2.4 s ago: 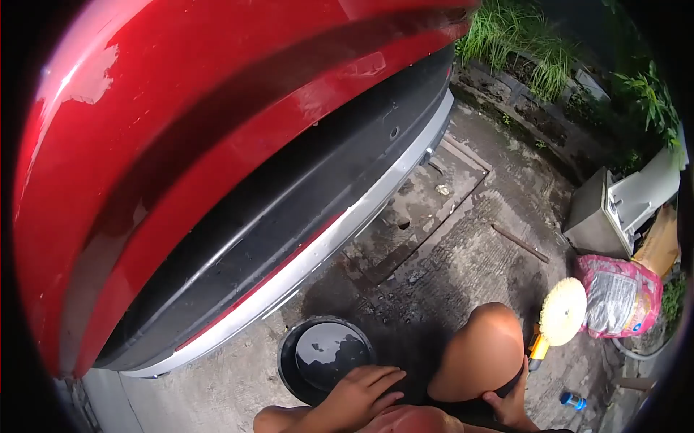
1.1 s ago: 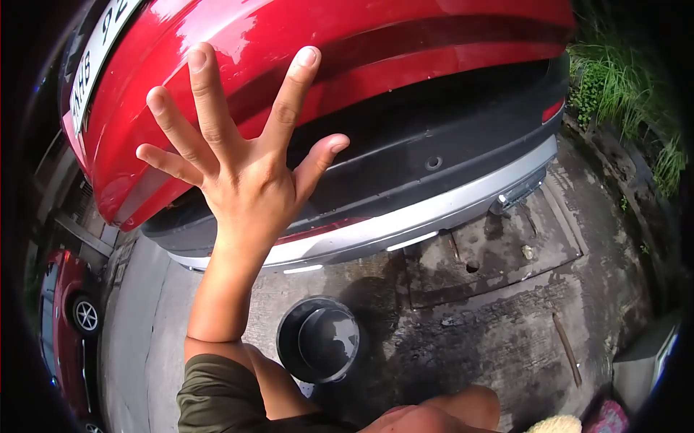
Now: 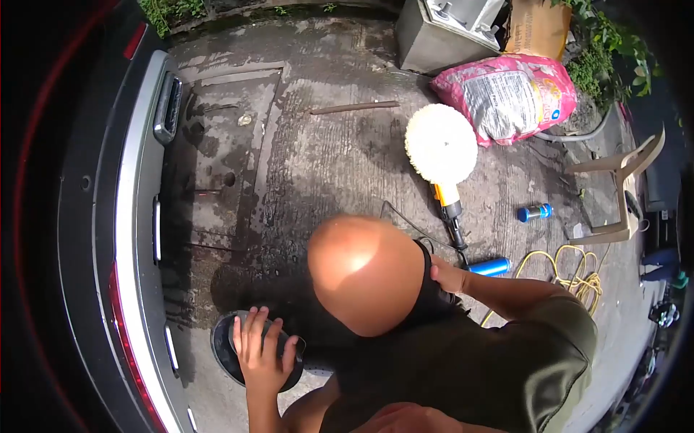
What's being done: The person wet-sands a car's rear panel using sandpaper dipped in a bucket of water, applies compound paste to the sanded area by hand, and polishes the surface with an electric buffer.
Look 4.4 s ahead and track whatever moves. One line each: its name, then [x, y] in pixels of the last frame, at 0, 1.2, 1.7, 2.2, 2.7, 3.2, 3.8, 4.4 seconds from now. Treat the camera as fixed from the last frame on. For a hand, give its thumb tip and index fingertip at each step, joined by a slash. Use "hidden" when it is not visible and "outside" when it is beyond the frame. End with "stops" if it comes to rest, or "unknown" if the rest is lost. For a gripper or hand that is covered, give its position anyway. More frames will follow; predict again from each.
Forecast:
large blue compound bottle: [488, 268] [488, 268] [492, 234] [180, 326] [184, 421] [168, 411] [128, 420] [138, 422]
left hand: [291, 338]/[278, 323] [206, 341]/[197, 339] [255, 303]/[247, 294] [217, 378]/[193, 366] [209, 410]/[169, 396] [195, 418]/[168, 408] [207, 381]/[189, 357] [203, 390]/[185, 361]
right hand: [430, 270]/[404, 251] [517, 216]/[526, 229] [486, 225]/[506, 225] [231, 284]/[173, 288] [212, 410]/[168, 399] [157, 365]/[160, 358] [154, 406]/[88, 327] [164, 406]/[107, 340]

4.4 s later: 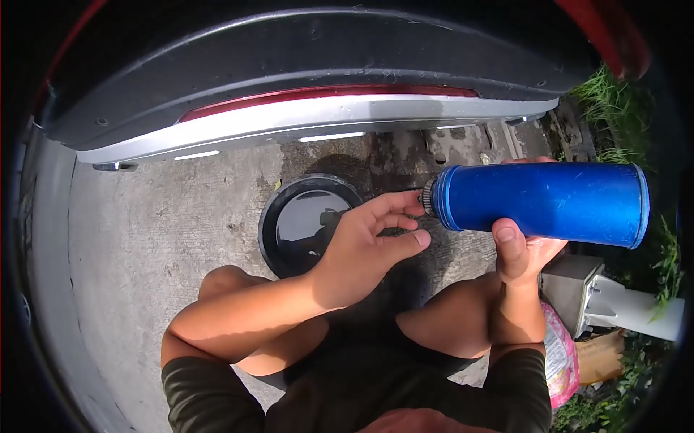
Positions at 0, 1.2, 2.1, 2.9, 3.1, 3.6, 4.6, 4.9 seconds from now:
large blue compound bottle: [537, 201] [545, 245] [528, 193] [532, 187] [554, 169] [550, 167] [537, 166] [549, 173]
left hand: [425, 240]/[422, 198] [428, 247]/[425, 206] [421, 253]/[422, 205] [424, 255]/[423, 205] [427, 257]/[436, 201] unknown
right hand: [501, 227]/[544, 155] [495, 272]/[572, 182] [513, 214]/[541, 169] [522, 208]/[541, 171] [541, 180]/[542, 160] [554, 175]/[542, 155] [563, 160]/[529, 152] [577, 168]/[543, 159]

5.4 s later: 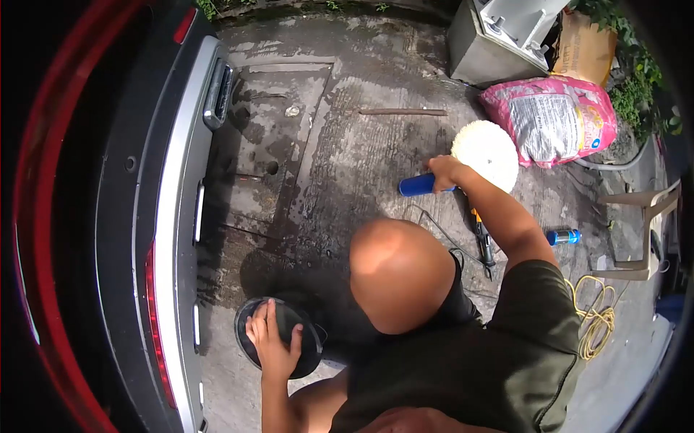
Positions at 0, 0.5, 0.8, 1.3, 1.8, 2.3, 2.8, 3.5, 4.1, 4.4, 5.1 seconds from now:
large blue compound bottle: [427, 184] [398, 199] [398, 199] [398, 199] [398, 199] hidden hidden hidden hidden hidden hidden
yellow electric buffer with wool pad: [478, 197] [478, 197] [469, 199] [469, 191] [415, 174] [127, 429] hidden [175, 360] [212, 368] [223, 367] [227, 353]
black water bucket: [280, 339] [280, 339] [280, 339] [272, 346] [272, 387] [220, 422] stops
left hand: [297, 325]/[271, 299] [305, 270]/[311, 248] [290, 295]/[272, 276] [248, 308]/[240, 301] [253, 419]/[261, 421] [219, 409]/[210, 391] [190, 373]/[204, 319] [280, 354]/[291, 346] [78, 343]/[44, 320] unknown
right hand: [434, 189]/[429, 170] [441, 219]/[440, 203] [477, 218]/[495, 208] [469, 202]/[479, 189] [450, 189]/[451, 171] [357, 340]/[300, 289] [364, 347]/[317, 359] [329, 273]/[339, 301] [333, 286]/[337, 299] [338, 283]/[342, 294] [338, 283]/[342, 291]

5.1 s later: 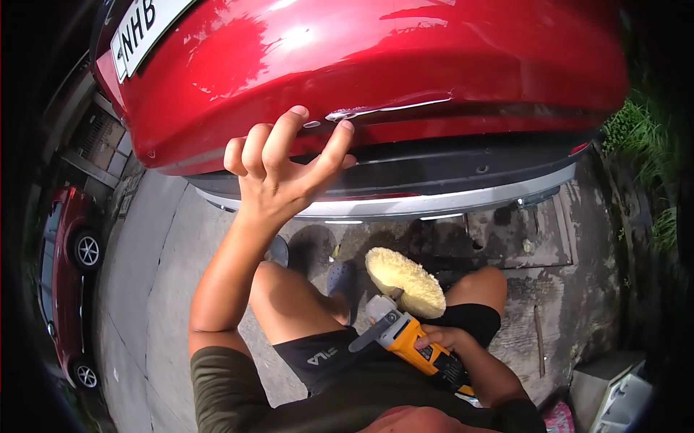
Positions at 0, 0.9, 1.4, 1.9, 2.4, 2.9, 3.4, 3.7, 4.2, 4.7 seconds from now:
yellow electric buffer with wool pad: [393, 322] [388, 320] [389, 320] [390, 315] [398, 335] [398, 331] [395, 336] [392, 342] [398, 348] [429, 332]
left hand: [346, 156]/[355, 126] [415, 143]/[452, 120] [350, 150]/[372, 124] [373, 268]/[363, 225] [397, 271]/[380, 245] [392, 198]/[367, 154] [381, 285]/[372, 272] [362, 291]/[343, 287] [364, 322]/[390, 329] [413, 394]/[445, 366]
right hand: [414, 345]/[402, 343] [410, 344]/[397, 341] [411, 344]/[398, 343] [413, 342]/[394, 335] [425, 352]/[408, 347] [423, 353]/[409, 352] [425, 359]/[409, 356] [423, 363]/[410, 359] [432, 369]/[413, 361] [454, 382]/[423, 359]

